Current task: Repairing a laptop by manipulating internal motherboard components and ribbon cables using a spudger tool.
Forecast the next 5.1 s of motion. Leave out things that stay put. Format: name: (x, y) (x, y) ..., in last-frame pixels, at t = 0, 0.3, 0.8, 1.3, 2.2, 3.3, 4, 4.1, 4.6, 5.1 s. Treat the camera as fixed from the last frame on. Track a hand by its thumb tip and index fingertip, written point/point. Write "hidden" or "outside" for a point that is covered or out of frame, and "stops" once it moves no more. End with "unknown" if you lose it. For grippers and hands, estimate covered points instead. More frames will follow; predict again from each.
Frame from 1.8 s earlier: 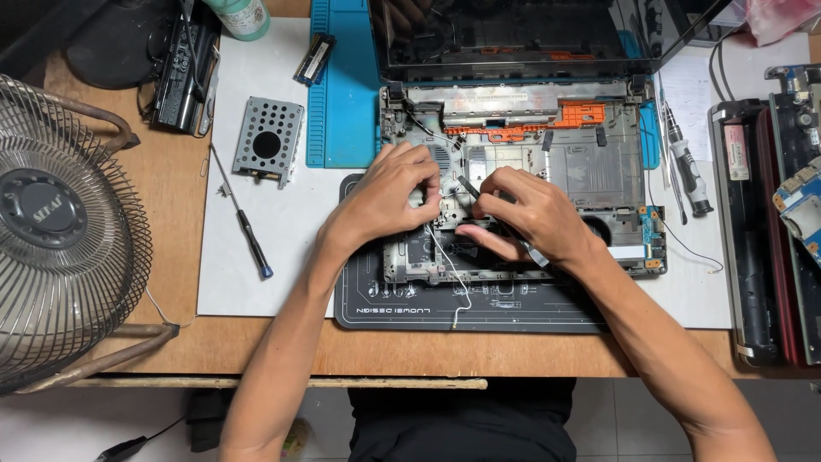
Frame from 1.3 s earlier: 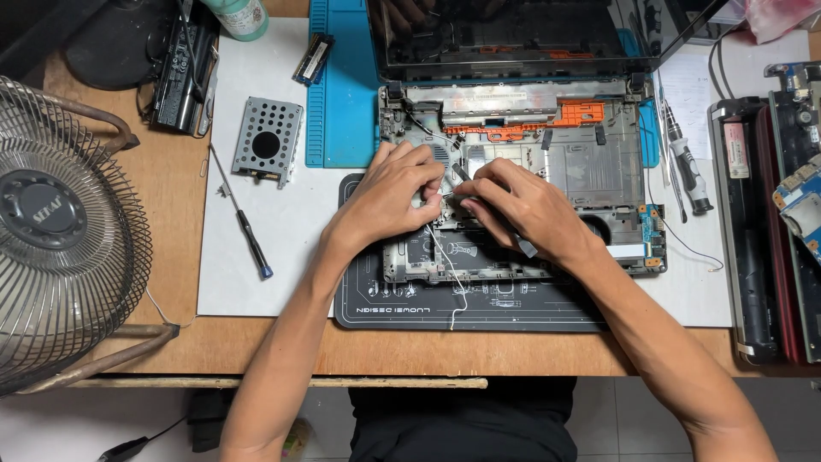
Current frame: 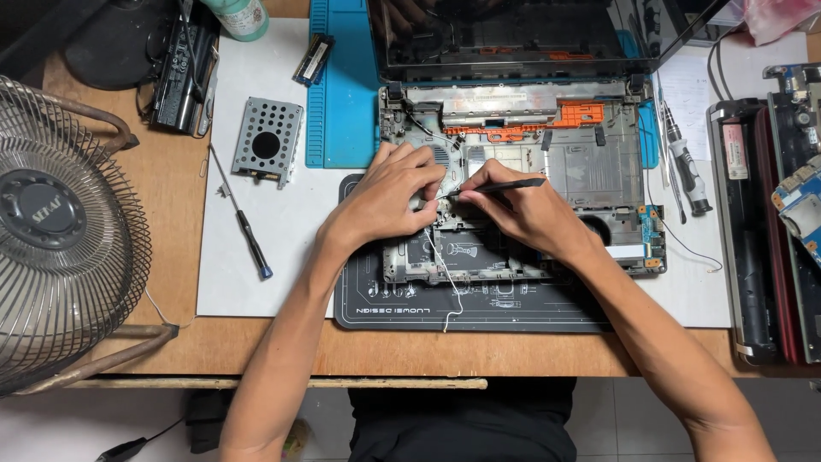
black flat spudger: (500, 186) (489, 189) (499, 186) (497, 183) (498, 185) (498, 185) (487, 192) (481, 199) (504, 204) (506, 286)
thin white antenna wire: (444, 264) (442, 265) (441, 264) (442, 265) (441, 265) (441, 265) (457, 263) stops
left hand: (434, 209)/(424, 202) (437, 211)/(427, 206) (432, 204)/(424, 201) (430, 209)/(423, 204) (432, 210)/(423, 206) (436, 208)/(435, 202) (438, 206)/(430, 204) (437, 206)/(429, 204) (436, 198)/(429, 203) (423, 194)/(437, 199)
right hand: (462, 195)/(463, 192) (458, 197)/(459, 195) (463, 196)/(465, 194) (463, 195)/(465, 192) (463, 196)/(466, 193) (462, 195)/(464, 192) (460, 201)/(464, 198) (459, 202)/(460, 202) (470, 198)/(464, 199) (470, 285)/(477, 275)

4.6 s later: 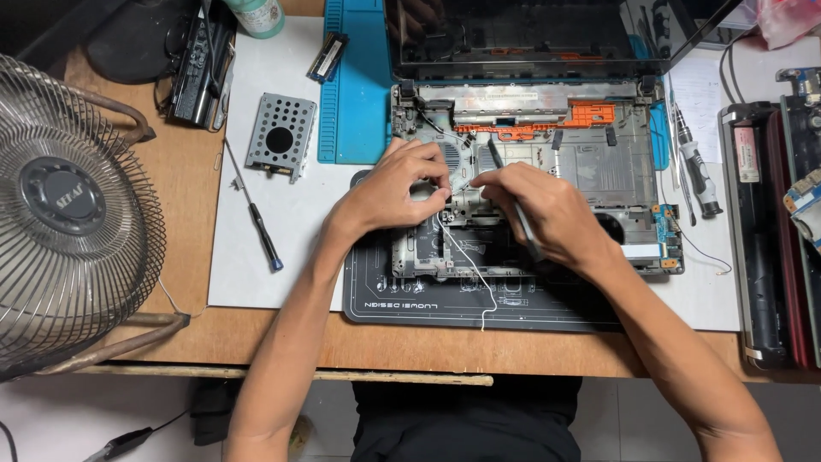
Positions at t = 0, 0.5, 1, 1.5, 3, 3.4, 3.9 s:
black flat spudger: (514, 200) (516, 282) (531, 226) (514, 188) (552, 396) (491, 341) (471, 291)
thin white antenna wire: (470, 261) (472, 261) (472, 204) (456, 174) (461, 193) (456, 193) hidden
left hand: (447, 193)/(439, 199) (433, 189)/(447, 195) (434, 190)/(458, 189) (432, 182)/(463, 175) (462, 210)/(470, 187) stops
right hand: (481, 194)/(475, 195) (479, 280)/(486, 270) (484, 221)/(486, 226) (457, 180)/(459, 176) (504, 378)/(505, 326) (467, 310)/(461, 268) (458, 279)/(452, 236)

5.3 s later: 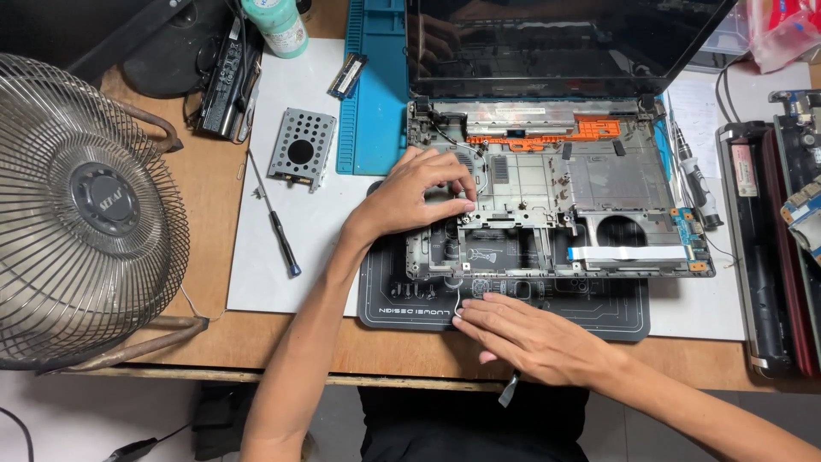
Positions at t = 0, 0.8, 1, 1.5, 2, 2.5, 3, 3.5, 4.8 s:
black flat spudger: (513, 382) (523, 406) (523, 412) (510, 231) (518, 191) (501, 204) (503, 202) (494, 205) (510, 212)
thin white antenna wire: (458, 293) (469, 287) (472, 284) (469, 278) (469, 270) stops
left hand: (475, 207)/(469, 206) (457, 203)/(463, 206) (460, 207)/(463, 205) (464, 214)/(462, 202) (459, 208)/(459, 196) (458, 212)/(457, 197) (458, 210)/(457, 196) (460, 208)/(460, 198) (465, 211)/(460, 195)
right hand: (478, 357)/(457, 318) (489, 380)/(471, 357) (487, 388)/(463, 352) (504, 255)/(496, 226) (521, 190)/(518, 187) (504, 204)/(499, 203) (505, 205)/(499, 202) (494, 204)/(482, 204) (506, 220)/(503, 212)

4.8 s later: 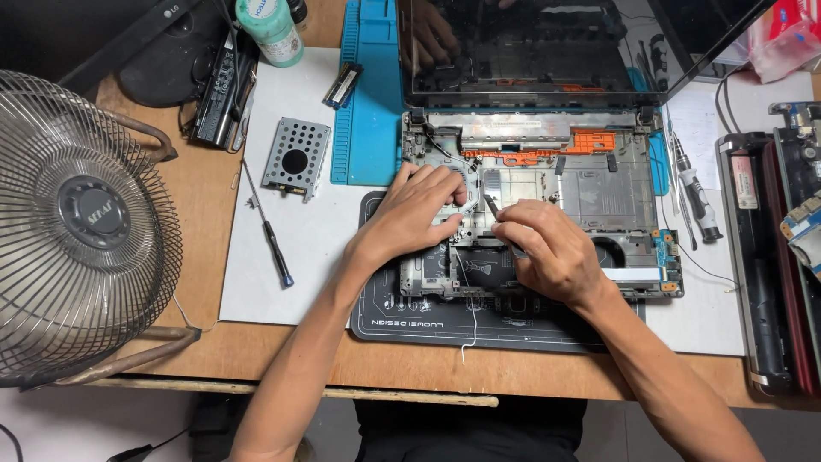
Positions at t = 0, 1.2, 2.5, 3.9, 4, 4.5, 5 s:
thin white antenna wire: (464, 277) (473, 282) (478, 287) (485, 299) stops
left hand: (461, 222)/(456, 206) (413, 126)/(405, 104) (410, 12)/outside unknown
right hand: (501, 233)/(497, 226) (482, 237)/(466, 223) (494, 239)/(486, 222) (492, 232)/(486, 215) (493, 233)/(487, 215) (504, 229)/(496, 210) (509, 225)/(503, 209)

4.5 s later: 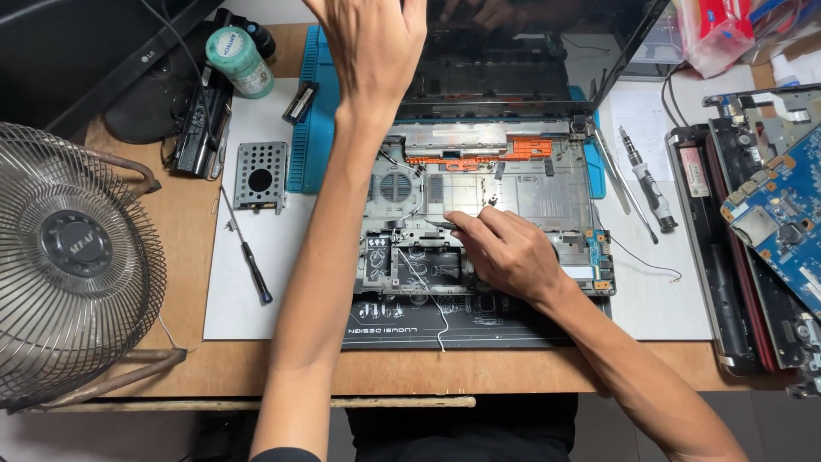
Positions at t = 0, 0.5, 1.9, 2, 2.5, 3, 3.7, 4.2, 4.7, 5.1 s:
black flat spudger: hidden hidden (591, 155) (590, 156) (640, 132) (652, 127) (635, 127) stops
thin black antenna wire: (611, 237) (611, 237) (622, 213) (619, 212) (594, 220) (601, 222) (596, 221) stops
right hand: (459, 231)/(449, 214) (463, 228)/(455, 213) (576, 149)/(570, 153) (578, 152)/(567, 154) (637, 138)/(617, 135) (636, 119)/(622, 121) (616, 120)/(603, 123) (622, 118)/(608, 125) stops

